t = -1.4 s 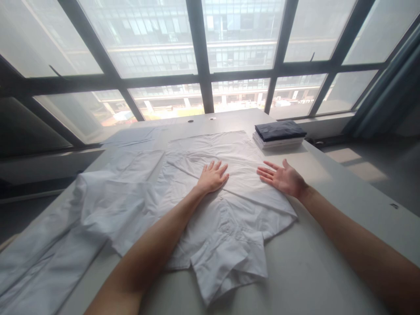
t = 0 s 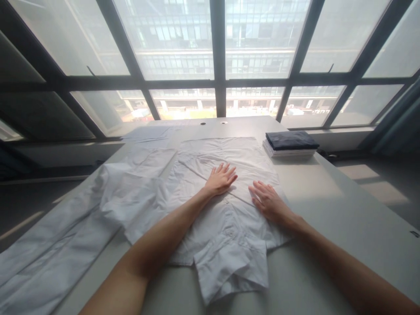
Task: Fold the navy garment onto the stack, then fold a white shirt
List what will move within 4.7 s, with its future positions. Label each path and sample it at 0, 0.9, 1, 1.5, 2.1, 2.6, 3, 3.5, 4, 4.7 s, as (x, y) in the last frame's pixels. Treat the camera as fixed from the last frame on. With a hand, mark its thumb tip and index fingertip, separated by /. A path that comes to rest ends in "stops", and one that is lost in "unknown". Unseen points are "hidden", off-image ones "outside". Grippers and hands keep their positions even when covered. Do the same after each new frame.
white shirt: (229, 200) (228, 207) (230, 212) (230, 213) (232, 214) (232, 217) (231, 220) (228, 211) (226, 207) (237, 205)
left hand: (235, 179)/(236, 169) (202, 238)/(202, 216) (203, 247)/(204, 223) (104, 197)/(109, 189) (127, 171)/(119, 171) (221, 216)/(219, 205) (174, 213)/(180, 203) (149, 221)/(159, 208) (145, 216)/(155, 207) (168, 252)/(182, 229)
right hand: (254, 200)/(248, 190) (252, 210)/(247, 197) (255, 217)/(250, 202) (264, 213)/(259, 203) (269, 208)/(263, 201) (272, 208)/(266, 202) (263, 207)/(258, 203) (217, 191)/(223, 183) (239, 162)/(241, 156) (249, 160)/(256, 158)

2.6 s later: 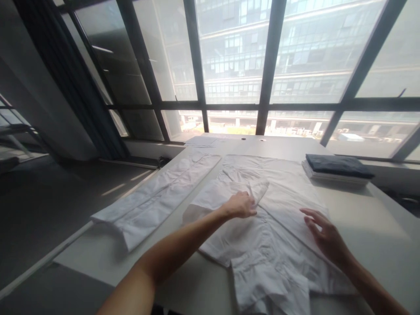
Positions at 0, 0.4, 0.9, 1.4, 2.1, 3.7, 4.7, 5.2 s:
white shirt: (264, 215) (264, 214) (261, 211) (259, 208) (268, 212) (270, 210) (263, 209) (265, 211)
left hand: (256, 211)/(254, 203) (222, 197)/(226, 191) (206, 196)/(211, 191) (205, 192)/(209, 189) (216, 221)/(227, 209) (217, 231)/(227, 213) (208, 236)/(199, 240) (210, 191)/(215, 183)
right hand: (306, 217)/(300, 212) (296, 213)/(291, 210) (253, 192)/(258, 187) (277, 170)/(279, 167) (285, 172)/(293, 172) (292, 154)/(289, 152) (291, 166)/(291, 163) (285, 167)/(284, 167)

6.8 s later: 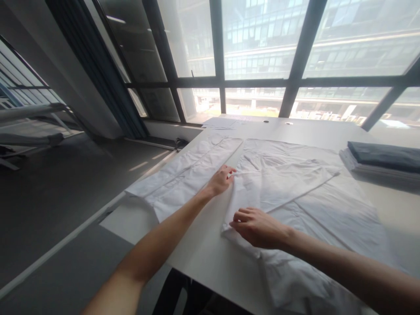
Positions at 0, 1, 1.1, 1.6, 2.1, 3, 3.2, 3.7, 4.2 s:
white shirt: (295, 203) (293, 203) (293, 202) (286, 202) (287, 204) (288, 205) (288, 206) (291, 202) (291, 202)
left hand: (233, 177)/(236, 175) (233, 198)/(239, 197) (242, 188)/(248, 181) (250, 197)/(253, 184) (255, 197)/(258, 185) (252, 188)/(253, 177) stops
right hand: (239, 226)/(235, 231) (311, 179)/(307, 174) (312, 179)/(308, 173) (313, 179)/(309, 172) (312, 179)/(307, 173) (326, 166)/(331, 168) (332, 164)/(337, 164) (294, 155)/(284, 158) (342, 161)/(323, 158)

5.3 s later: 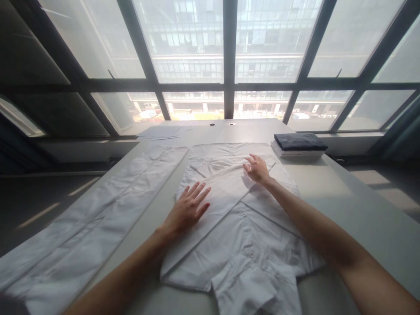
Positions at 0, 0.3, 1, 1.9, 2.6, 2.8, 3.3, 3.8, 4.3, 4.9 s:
left hand: (208, 204)/(210, 190) (211, 209)/(213, 195) (192, 194)/(194, 183) (213, 216)/(216, 198) (197, 199)/(196, 187) (184, 195)/(183, 187) (203, 208)/(202, 194) (212, 216)/(214, 199) (212, 215)/(213, 197) (209, 208)/(210, 196)
right hand: (247, 164)/(246, 159) (245, 168)/(248, 160) (268, 157)/(265, 153) (254, 164)/(255, 159) (260, 165)/(260, 163) (260, 165)/(260, 164) (261, 165)/(261, 165) (275, 155)/(272, 152) (287, 189)/(284, 178) (287, 195)/(281, 184)

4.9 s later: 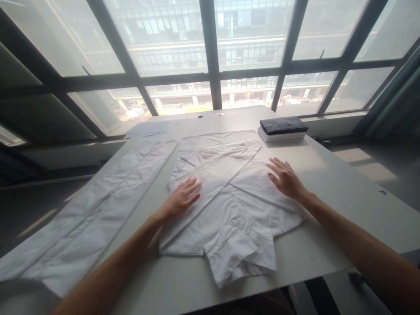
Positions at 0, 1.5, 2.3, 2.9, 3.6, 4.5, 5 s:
white shirt: (229, 187) (231, 190) (231, 188) (230, 186) (228, 173) stops
left hand: (199, 193)/(200, 182) (158, 252)/(153, 265) (193, 227)/(199, 207) (201, 200)/(202, 186) (201, 183)/(197, 171) (195, 175)/(200, 171) (191, 179)/(186, 169)
right hand: (269, 174)/(265, 166) (263, 184)/(258, 176) (262, 184)/(257, 176) (261, 182)/(256, 173) (255, 169)/(250, 163) (197, 158)/(194, 159) (221, 142)/(213, 150)

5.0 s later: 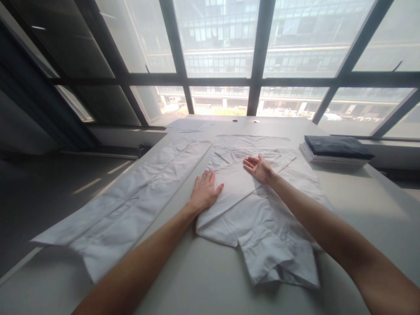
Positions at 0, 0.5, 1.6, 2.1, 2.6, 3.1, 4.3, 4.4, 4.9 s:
left hand: (222, 185)/(217, 173) (215, 177)/(214, 170) (207, 180)/(208, 176) (205, 178)/(208, 176) (205, 178)/(210, 172) (209, 183)/(212, 173) (226, 191)/(227, 178) (228, 193)/(228, 180) (229, 194)/(228, 181)
right hand: (258, 152)/(248, 158) (282, 152)/(276, 152) (211, 254)/(202, 233) (200, 207)/(202, 186) (210, 197)/(210, 194) (213, 196)/(225, 178) (262, 173)/(264, 161) (274, 176)/(278, 166) (291, 183)/(298, 176)

